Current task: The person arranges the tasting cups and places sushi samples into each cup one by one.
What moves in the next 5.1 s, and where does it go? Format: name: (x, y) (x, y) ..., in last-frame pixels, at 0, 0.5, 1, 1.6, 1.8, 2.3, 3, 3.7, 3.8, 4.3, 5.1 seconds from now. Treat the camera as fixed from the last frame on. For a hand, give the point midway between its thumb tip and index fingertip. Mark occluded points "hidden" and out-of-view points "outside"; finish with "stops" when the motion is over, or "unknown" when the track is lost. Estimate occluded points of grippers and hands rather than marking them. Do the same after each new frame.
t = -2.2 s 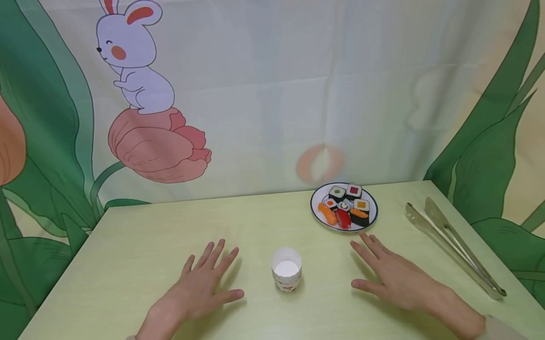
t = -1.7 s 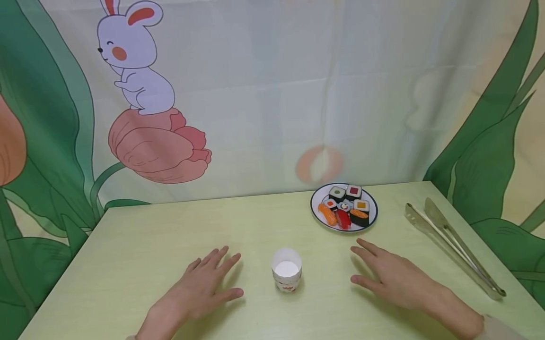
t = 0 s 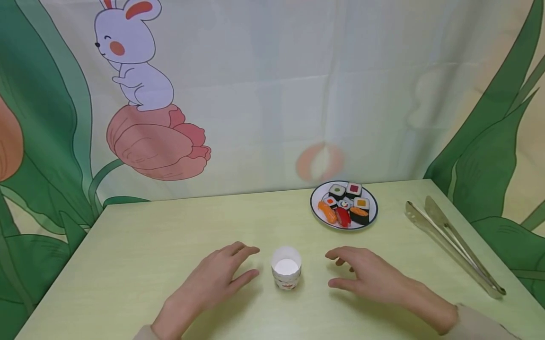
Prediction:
left hand: (254, 251) (260, 250) (265, 252) (272, 254) (272, 260) (270, 262) (270, 263) (272, 264) stops
right hand: (315, 258) (306, 258) (299, 256) (294, 257) (292, 257) (285, 259) (280, 257) (278, 256) (278, 256) (279, 256) (283, 258)

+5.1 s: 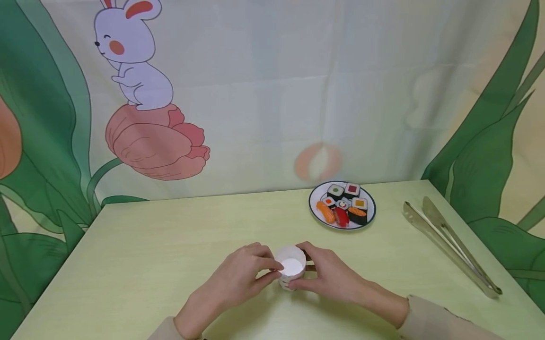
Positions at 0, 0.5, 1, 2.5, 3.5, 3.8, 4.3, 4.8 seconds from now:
white patterned paper cup: (290, 263) (291, 262) (291, 258) (275, 241) (255, 241) (248, 241) (240, 244) (235, 246)
left hand: (274, 263) (274, 261) (274, 259) (261, 244) (244, 242) (239, 241) (232, 243) (227, 244)

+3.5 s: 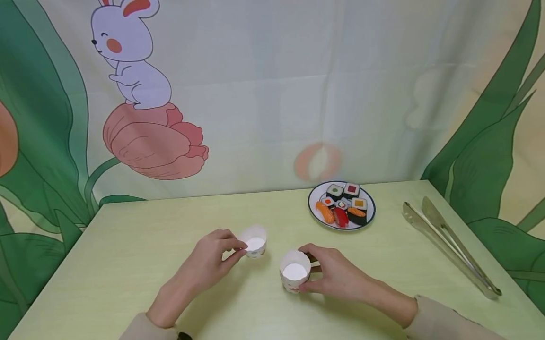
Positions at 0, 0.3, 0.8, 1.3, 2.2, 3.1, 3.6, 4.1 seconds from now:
white patterned paper cup: (254, 242) (246, 242) (239, 244) (234, 247) (226, 247) stops
left hand: (243, 242) (238, 241) (231, 243) (225, 244) (219, 246) (225, 243) (239, 244) (251, 247)

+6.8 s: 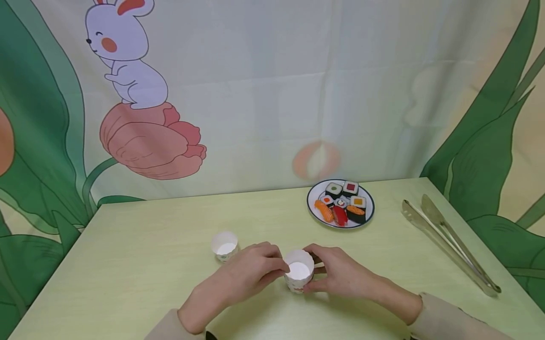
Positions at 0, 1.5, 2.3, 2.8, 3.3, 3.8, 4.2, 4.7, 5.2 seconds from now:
white patterned paper cup: (299, 267) (298, 262) (296, 256) (292, 246) (282, 238) (276, 235) (270, 234) (265, 235) (261, 238)
left hand: (279, 262) (277, 258) (276, 253) (271, 246) (264, 239) (259, 236) (255, 235) (252, 236) (247, 238)

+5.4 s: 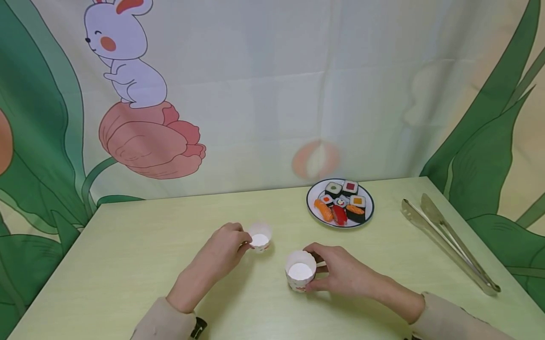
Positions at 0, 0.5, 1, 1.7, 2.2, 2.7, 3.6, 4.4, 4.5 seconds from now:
left hand: (246, 238) (247, 240) (246, 240) (246, 239) (248, 236) (255, 244) (281, 257) (284, 265) (284, 265)

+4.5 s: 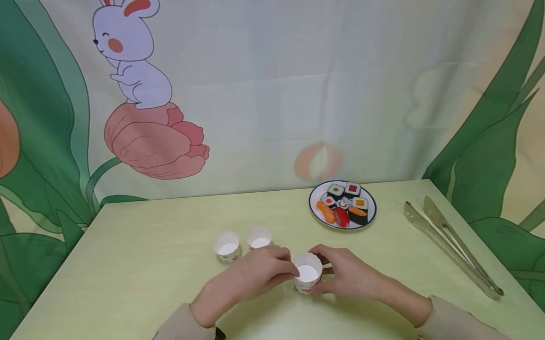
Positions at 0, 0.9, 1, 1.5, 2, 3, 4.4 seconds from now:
white patterned paper cup: (307, 271) (309, 269) (309, 269) (310, 268) (310, 263) (308, 255) (295, 238)
left hand: (287, 266) (287, 264) (287, 265) (288, 263) (289, 260) (287, 253) (277, 237)

